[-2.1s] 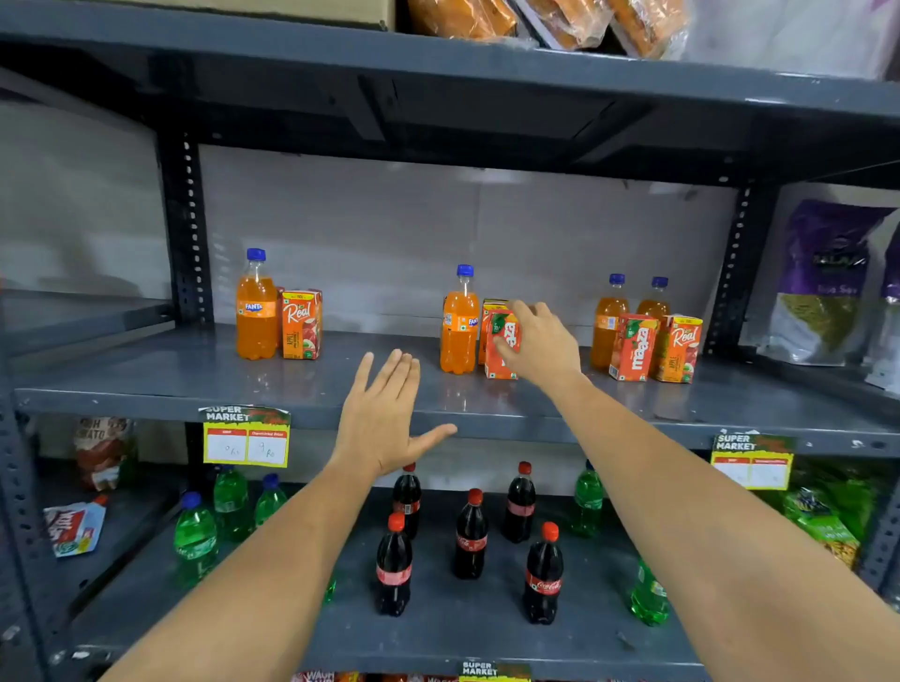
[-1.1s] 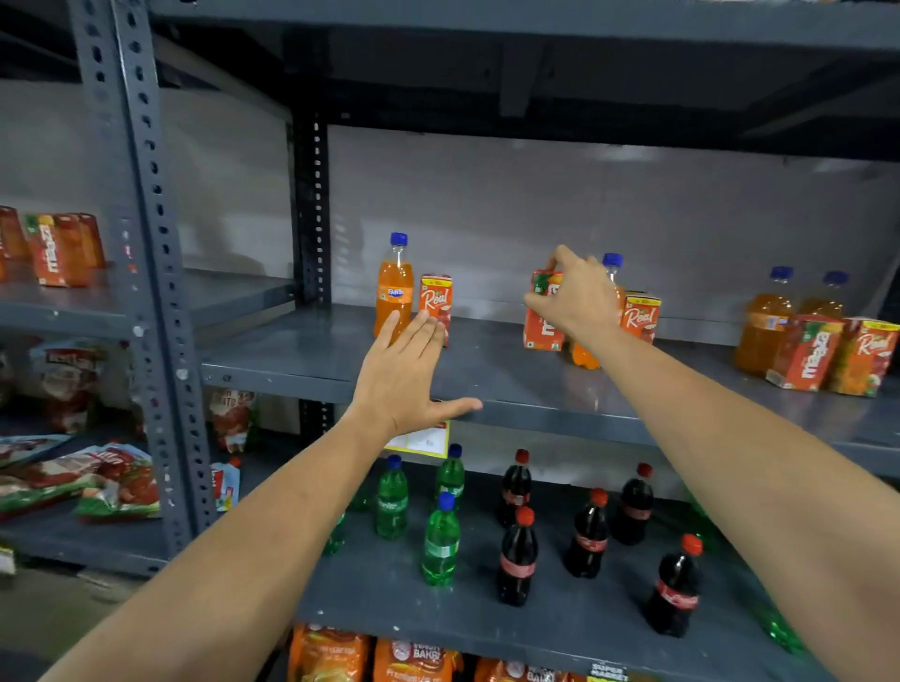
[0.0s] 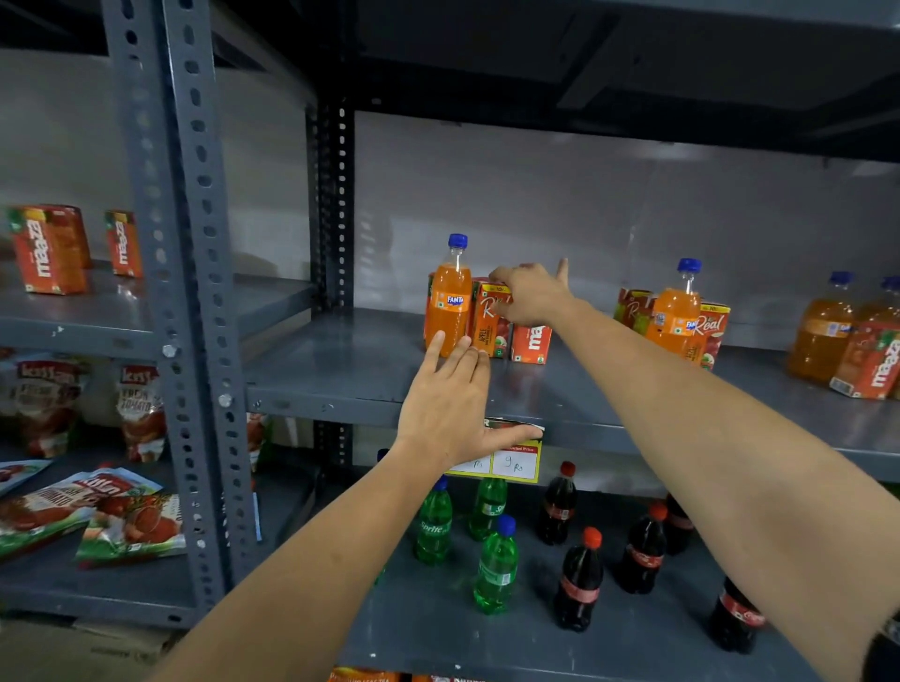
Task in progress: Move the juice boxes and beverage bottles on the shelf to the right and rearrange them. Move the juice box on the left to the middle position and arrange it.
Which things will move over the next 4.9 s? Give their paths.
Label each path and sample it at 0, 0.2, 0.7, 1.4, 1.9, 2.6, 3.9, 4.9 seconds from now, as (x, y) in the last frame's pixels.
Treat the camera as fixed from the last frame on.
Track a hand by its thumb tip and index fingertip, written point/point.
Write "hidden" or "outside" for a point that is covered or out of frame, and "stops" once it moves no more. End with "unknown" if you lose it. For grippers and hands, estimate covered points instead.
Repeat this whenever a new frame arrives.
orange Real juice box: (491, 318) (494, 319) (619, 337) (736, 348) stops
orange Fanta bottle with blue cap: (676, 319) (676, 319) (676, 319) (676, 319) (680, 326) (846, 356) (813, 342) (813, 342)
red Maaza juice box: (870, 361) (870, 361) (870, 361) (870, 361) (870, 361) (870, 361) (894, 381) (486, 334)
left hand: (535, 423)/(472, 362) (536, 423)/(473, 362) (644, 458)/(555, 390) (799, 440)/(684, 389) (798, 441)/(682, 389) outside/(787, 411) (837, 459)/(712, 399) (510, 420)/(449, 359)
right hand: (493, 305)/(496, 278) (498, 303)/(498, 281) (629, 311)/(617, 285) (742, 328)/(728, 308) (687, 275)/(671, 262) (877, 289)/(858, 280) outside/(890, 341) (486, 316)/(485, 293)

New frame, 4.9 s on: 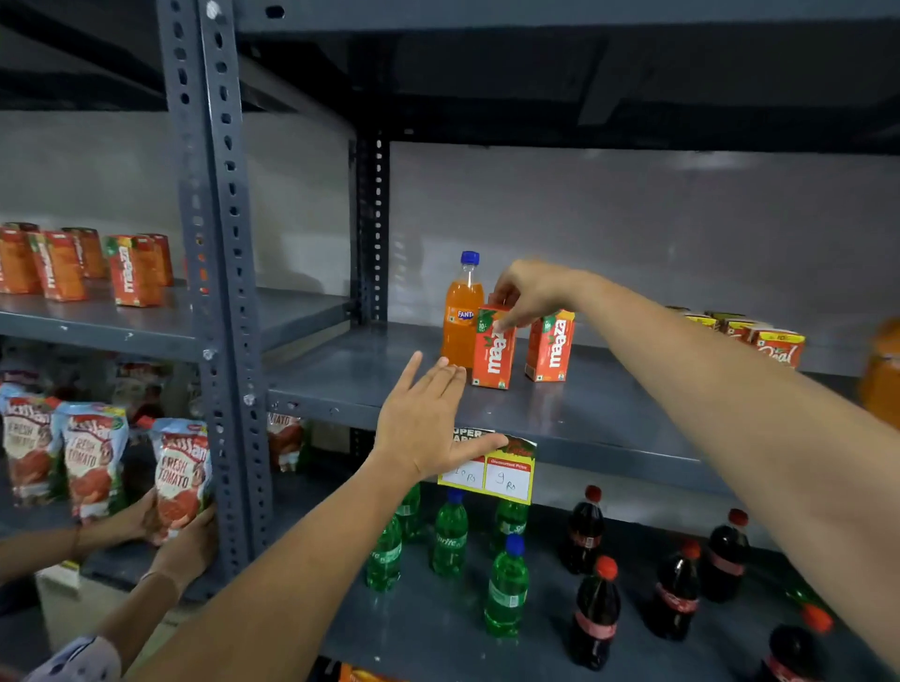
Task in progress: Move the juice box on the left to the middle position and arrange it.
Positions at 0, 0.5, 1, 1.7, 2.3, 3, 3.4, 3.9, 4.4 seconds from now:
orange Fanta bottle with blue cap: (463, 315) (462, 315) (438, 308) (650, 345) outside outside stops
orange Real juice box: outside outside outside outside outside outside outside outside (756, 350)
left hand: (503, 433)/(454, 370) (463, 432)/(418, 370) (463, 433)/(411, 370) (677, 489)/(584, 412) outside outside outside outside/(773, 429) (740, 482)/(635, 398)
right hand: (492, 329)/(496, 307) (466, 261)/(475, 239) (444, 252)/(444, 244) (673, 270)/(664, 264) outside outside outside outside (784, 326)/(768, 316)

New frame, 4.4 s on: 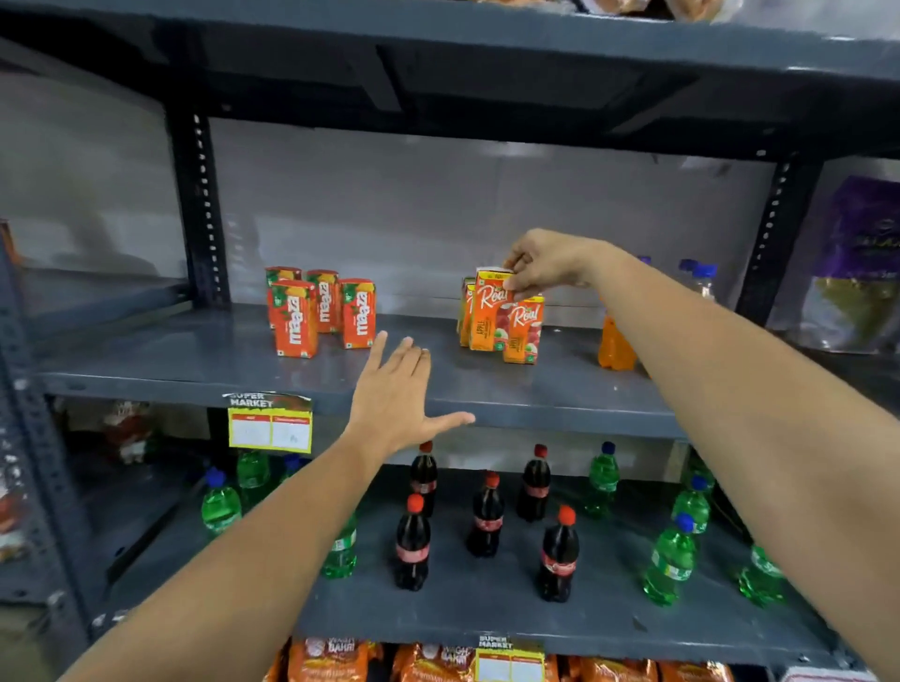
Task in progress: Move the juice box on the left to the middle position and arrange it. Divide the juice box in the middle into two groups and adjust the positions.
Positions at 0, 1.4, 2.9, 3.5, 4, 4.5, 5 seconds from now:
red Maaza juice box: (359, 314) (359, 314) (363, 314) (353, 313) (321, 312) stops
red Maaza juice box: (294, 319) (283, 316) (249, 312) (246, 312) (253, 310) (259, 308) (262, 309)
orange Real juice box: (491, 309) (447, 318) stops
left hand: (471, 414)/(416, 356) (250, 402)/(228, 354) (242, 309)/(232, 272) (239, 311)/(237, 279) (245, 305)/(241, 277) (252, 305)/(248, 276) (255, 305)/(251, 276)
right hand: (509, 289)/(507, 282) (282, 301)/(290, 283) (358, 320)/(376, 292) (350, 315)/(365, 293) (318, 311)/(338, 291) (317, 311)/(332, 291) (321, 311)/(330, 292)

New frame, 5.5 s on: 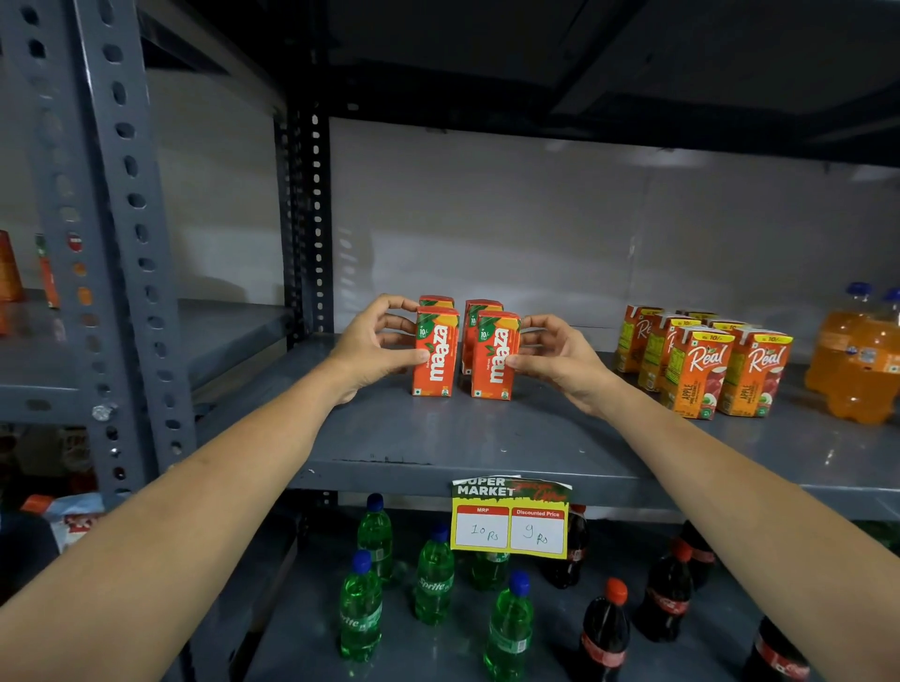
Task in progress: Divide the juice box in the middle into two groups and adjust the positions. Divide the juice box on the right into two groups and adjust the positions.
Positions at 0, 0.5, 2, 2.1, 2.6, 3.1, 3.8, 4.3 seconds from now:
orange Real juice box: (757, 373) (757, 373) (749, 373) (753, 374) (760, 377) (765, 378) (775, 380) (775, 380)
left hand: (429, 353)/(415, 311) (487, 394)/(463, 332) (696, 371)/(692, 326) (696, 369)/(692, 326) (705, 371)/(699, 327) (706, 371)/(696, 327) (746, 365)/(709, 309) outside
right hand: (508, 352)/(520, 323) (606, 359)/(633, 324) (776, 367)/(772, 329) (778, 368)/(775, 329) (784, 373)/(784, 333) (782, 371)/(783, 332) (859, 356)/(868, 342) outside

